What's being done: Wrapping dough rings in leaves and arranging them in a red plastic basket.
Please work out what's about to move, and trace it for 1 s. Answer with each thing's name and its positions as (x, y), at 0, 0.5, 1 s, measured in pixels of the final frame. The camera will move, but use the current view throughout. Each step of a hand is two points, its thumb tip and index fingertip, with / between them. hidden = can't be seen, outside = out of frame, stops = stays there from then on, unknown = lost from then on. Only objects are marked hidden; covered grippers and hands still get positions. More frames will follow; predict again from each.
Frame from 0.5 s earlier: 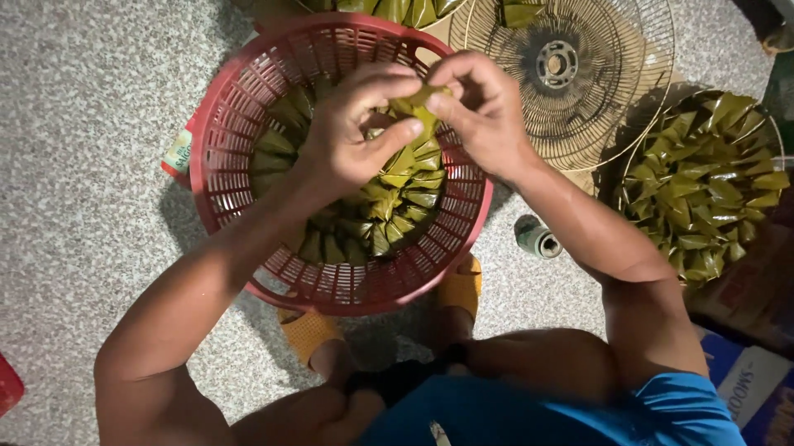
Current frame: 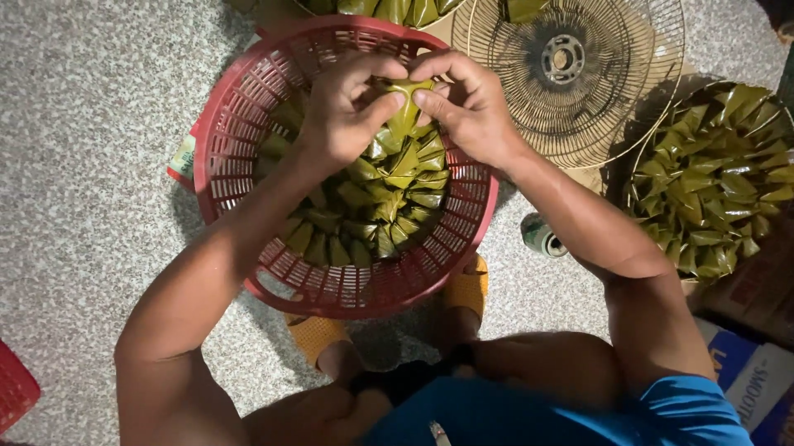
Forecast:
green leaf-wrapped dough parcel: (406, 104) (376, 97) hidden
left hand: (397, 101)/(400, 69) (377, 89)/(348, 91) (376, 94)/(370, 86)
right hand: (417, 96)/(417, 76) (500, 72)/(503, 62) (541, 42)/(546, 39)

